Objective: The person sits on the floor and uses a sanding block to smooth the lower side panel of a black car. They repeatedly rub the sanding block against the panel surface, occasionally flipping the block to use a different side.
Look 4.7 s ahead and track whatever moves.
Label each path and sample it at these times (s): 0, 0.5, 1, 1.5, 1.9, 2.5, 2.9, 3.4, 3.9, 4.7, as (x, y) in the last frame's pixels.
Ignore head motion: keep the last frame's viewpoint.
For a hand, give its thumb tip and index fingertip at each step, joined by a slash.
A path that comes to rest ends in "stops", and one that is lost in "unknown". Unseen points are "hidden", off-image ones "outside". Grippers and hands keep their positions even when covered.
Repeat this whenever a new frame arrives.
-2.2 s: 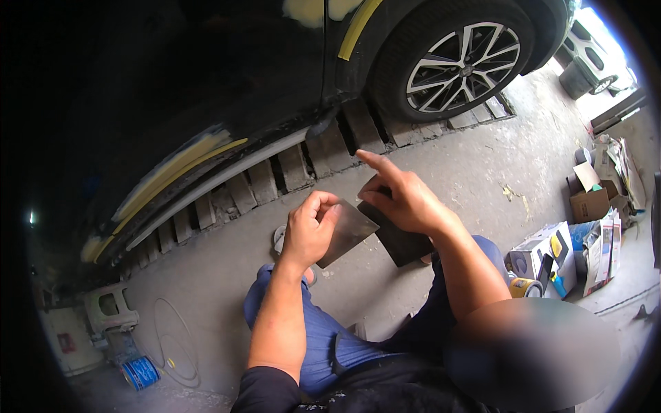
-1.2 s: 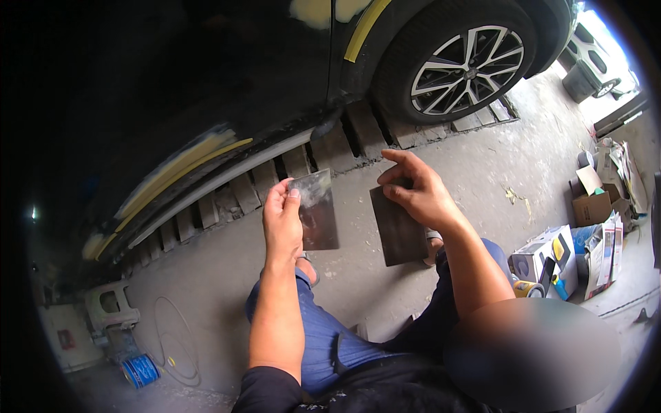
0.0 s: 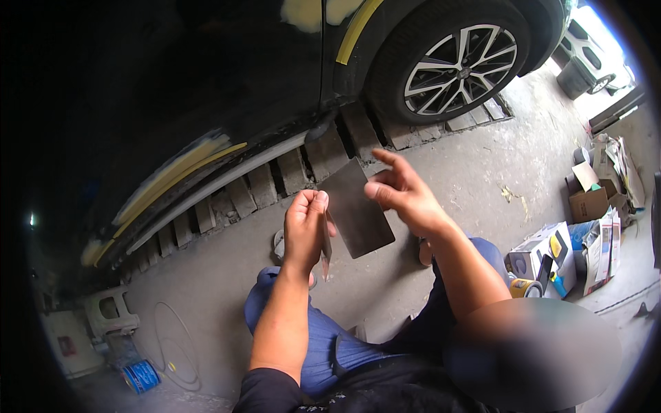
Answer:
shiny steel putty scraper with filler residue: (325, 237) (347, 264) (322, 229) (324, 217) (326, 220) (344, 229) (339, 226) (335, 229) (335, 224) (334, 223)
dark rectangular steel putty scraper: (356, 209) (384, 181) (385, 193) (366, 209) (359, 212) (369, 201) (364, 205) (355, 219) (355, 223) (353, 226)
left hand: (325, 193)/(328, 203) (363, 220)/(364, 230) (280, 193)/(336, 190) (316, 205)/(322, 189) (323, 207)/(319, 190) (340, 218)/(334, 199) (335, 218)/(330, 199) (329, 212)/(328, 197) (326, 212)/(324, 191) (322, 211)/(323, 191)
right hand: (369, 189)/(375, 152) (379, 166)/(387, 144) (375, 180)/(380, 155) (357, 201)/(365, 165) (352, 204)/(361, 170) (361, 192)/(373, 154) (354, 196)/(365, 158) (350, 215)/(355, 174) (351, 218)/(351, 178) (348, 223)/(347, 182)

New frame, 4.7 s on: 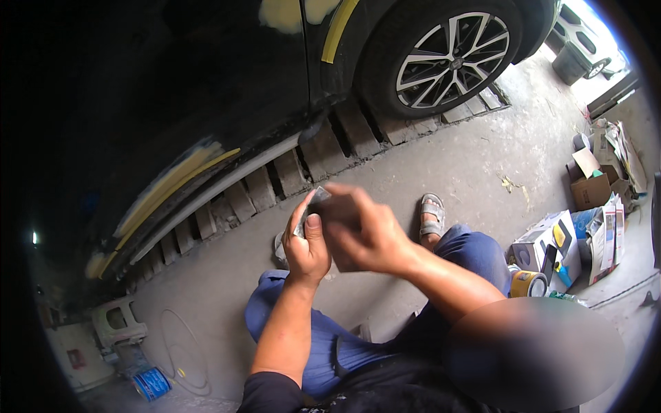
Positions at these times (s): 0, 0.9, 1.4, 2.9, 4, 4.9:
shiny steel putty scraper with filler residue: (325, 226) (330, 225) (327, 226) (316, 220) (300, 236) (313, 212)
dark rectangular steel putty scraper: (342, 229) (351, 204) (355, 209) (361, 220) (371, 221) (330, 235)
left hand: (312, 215)/(313, 194) (309, 208)/(315, 191) (319, 213)/(320, 202) (296, 198)/(296, 194) (288, 187)/(300, 199) (287, 204)/(315, 179)
right hand: (338, 226)/(333, 184) (347, 199)/(350, 159) (346, 198)/(353, 164) (353, 220)/(344, 183) (358, 215)/(350, 183) (339, 228)/(334, 191)

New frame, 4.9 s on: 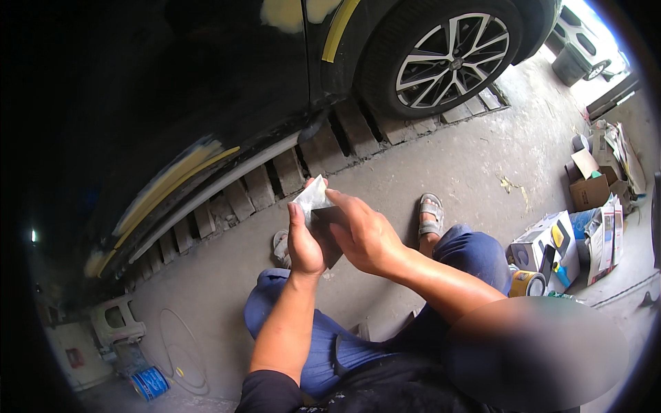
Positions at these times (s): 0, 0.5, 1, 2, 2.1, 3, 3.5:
dark rectangular steel putty scraper: (330, 233) (320, 238) (320, 224) (318, 221) (317, 224) (319, 236) (315, 237)
left hand: (287, 203)/(316, 178) (270, 221)/(311, 176) (275, 217)/(315, 175) (275, 215)/(322, 176) (271, 215)/(321, 179) (276, 208)/(334, 184) (270, 208)/(333, 191)
right hand: (339, 227)/(335, 190) (331, 244)/(319, 208) (331, 225)/(324, 185) (331, 216)/(323, 179) (329, 230)/(322, 189) (335, 233)/(319, 198) (323, 246)/(313, 207)

